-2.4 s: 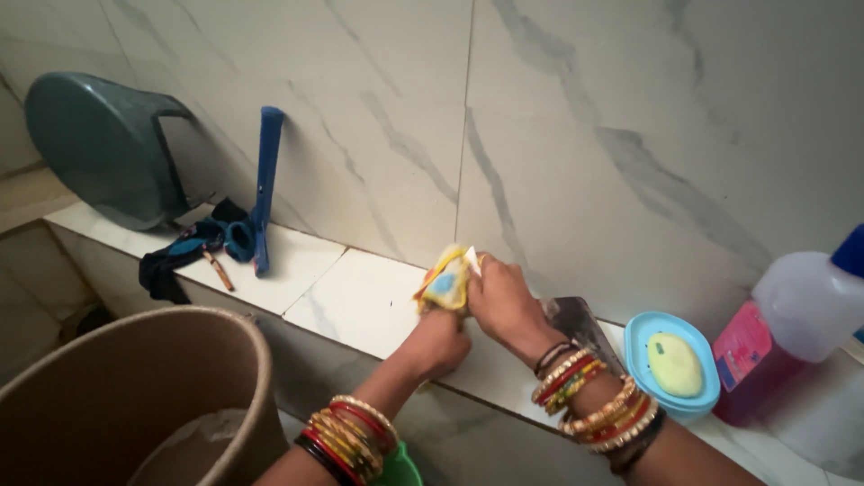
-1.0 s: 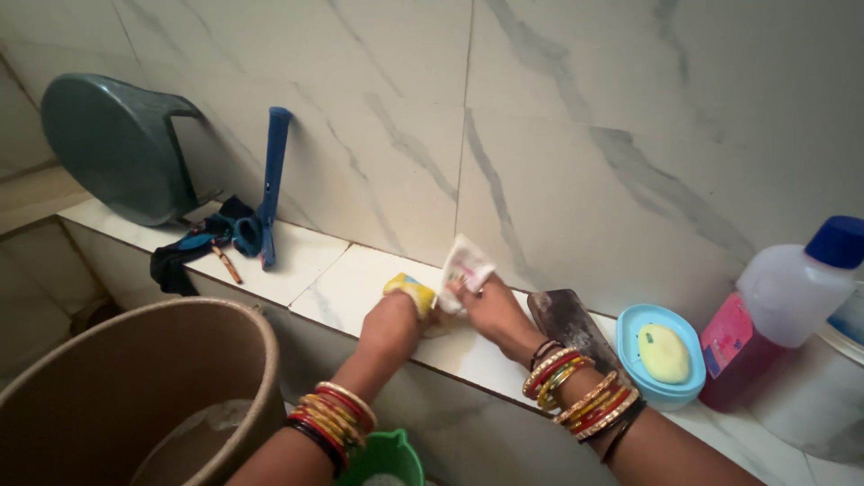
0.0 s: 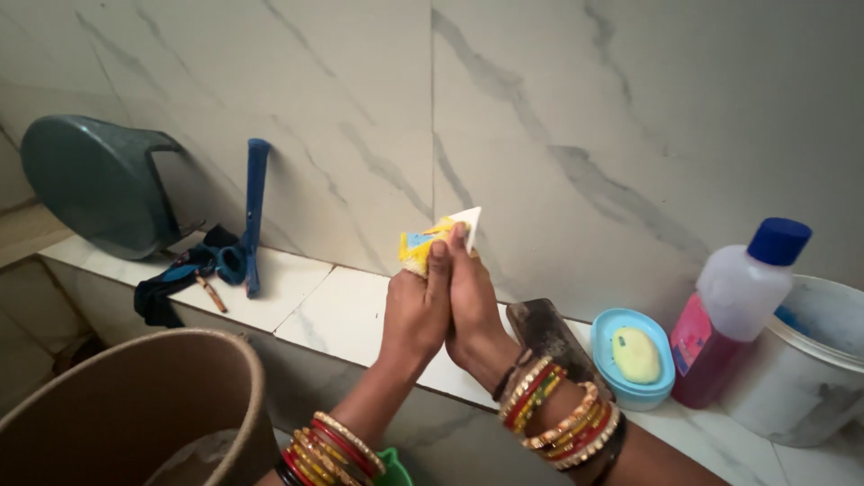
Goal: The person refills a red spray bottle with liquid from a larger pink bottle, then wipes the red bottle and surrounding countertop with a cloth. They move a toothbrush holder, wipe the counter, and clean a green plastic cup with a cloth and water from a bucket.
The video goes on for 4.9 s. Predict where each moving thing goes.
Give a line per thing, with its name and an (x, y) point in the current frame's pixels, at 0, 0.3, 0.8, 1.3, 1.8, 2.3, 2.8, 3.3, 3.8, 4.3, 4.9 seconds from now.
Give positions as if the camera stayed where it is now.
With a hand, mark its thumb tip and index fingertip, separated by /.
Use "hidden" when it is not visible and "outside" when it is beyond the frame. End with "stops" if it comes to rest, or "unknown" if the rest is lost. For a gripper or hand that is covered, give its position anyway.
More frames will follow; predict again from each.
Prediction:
yellow-edged patterned cloth: (423, 247) (442, 256) (421, 260) (490, 331) (548, 348) (578, 311) (695, 375) (661, 359) (403, 346) (322, 404) (91, 361)
white face wash tube: (463, 232) (486, 223) (439, 241) (511, 270) (750, 380) outside outside outside outside hidden hidden
green plastic mug: (391, 471) (391, 471) (391, 471) (391, 471) (391, 471) (391, 471) (391, 471) (391, 471) (391, 471) outside (214, 432)
left hand: (441, 248)/(454, 264) (452, 246)/(468, 263) (456, 243)/(474, 240) (523, 315)/(518, 337) (588, 404)/(538, 350) (602, 343)/(569, 339) (722, 406)/(698, 402) (684, 378)/(666, 363) (403, 375)/(397, 335) (313, 410)/(326, 387) (77, 340)/(99, 317)
right hand: (465, 226)/(429, 234) (524, 197)/(475, 209) (458, 210)/(461, 256) (514, 242)/(515, 239) (789, 336)/(761, 316) outside outside (823, 387)/(830, 343) (404, 376)/(397, 377) outside (242, 352)/(242, 358)

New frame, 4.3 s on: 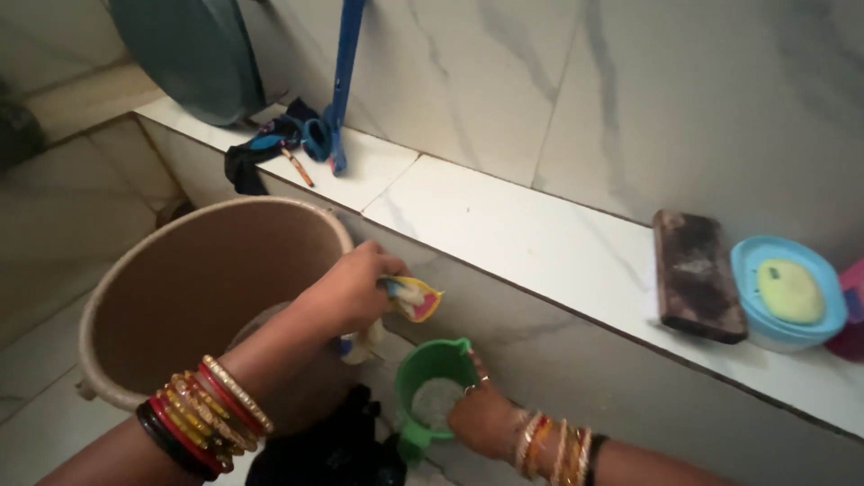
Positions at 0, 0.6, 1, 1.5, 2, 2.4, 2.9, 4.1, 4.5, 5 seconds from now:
yellow-edged patterned cloth: (401, 301) (180, 215) (165, 234) (198, 288) (145, 264) (134, 261) (99, 256) (177, 153) (205, 152) (77, 70)
green plastic mug: (436, 392) (212, 315) (156, 290) (232, 349) (188, 316) (106, 253) (146, 217) (112, 181) (44, 104) outside
left hand: (392, 305)/(407, 284) (166, 190)/(185, 170) (152, 236)/(155, 219) (175, 287)/(194, 271) (124, 271)/(137, 251) (142, 260)/(127, 267) (51, 214)/(50, 207) (180, 178)/(142, 132) (241, 216)/(253, 158) (79, 96)/(128, 78)
right hand: (469, 442)/(455, 425) (331, 229)/(330, 237) (255, 231)/(250, 269) (245, 310)/(264, 318) (269, 333)/(260, 316) (258, 203)/(267, 243) (294, 173)/(290, 207) (298, 163)/(274, 171) (298, 139)/(264, 130) (294, 126)/(257, 119)

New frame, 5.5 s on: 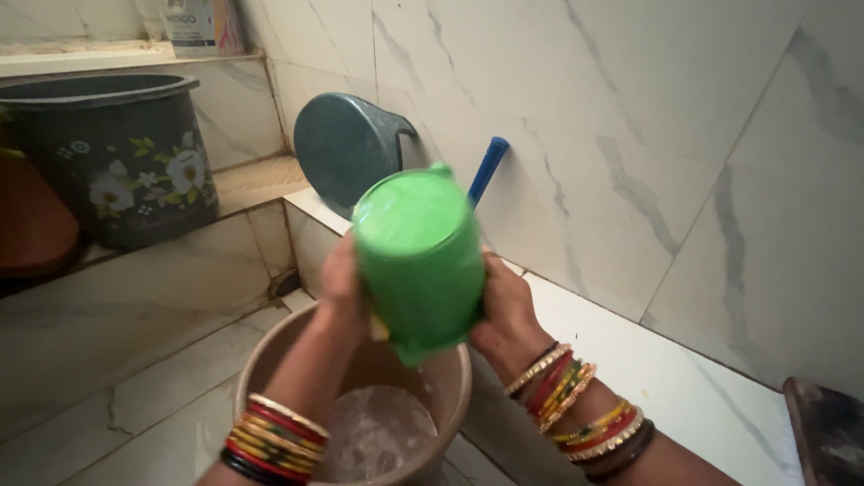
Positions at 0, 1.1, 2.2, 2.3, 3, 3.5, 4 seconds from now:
yellow-edged patterned cloth: (377, 325) (412, 231) (444, 341) (449, 374) (458, 386) (464, 394) (497, 391)
green plastic mug: (420, 263) (467, 273) (464, 262) (428, 273) (456, 273) (447, 288) (445, 269)
left hand: (354, 220)/(393, 225) (443, 267)/(434, 228) (412, 255)/(438, 246) (420, 254)/(445, 241) (479, 325)/(476, 281) (482, 295)/(475, 262) (477, 277)/(490, 273)
right hand: (481, 254)/(451, 252) (522, 256)/(493, 266) (541, 235)/(481, 237) (500, 249)/(450, 248) (503, 225)/(474, 229) (483, 240)/(454, 243) (497, 259)/(457, 236)

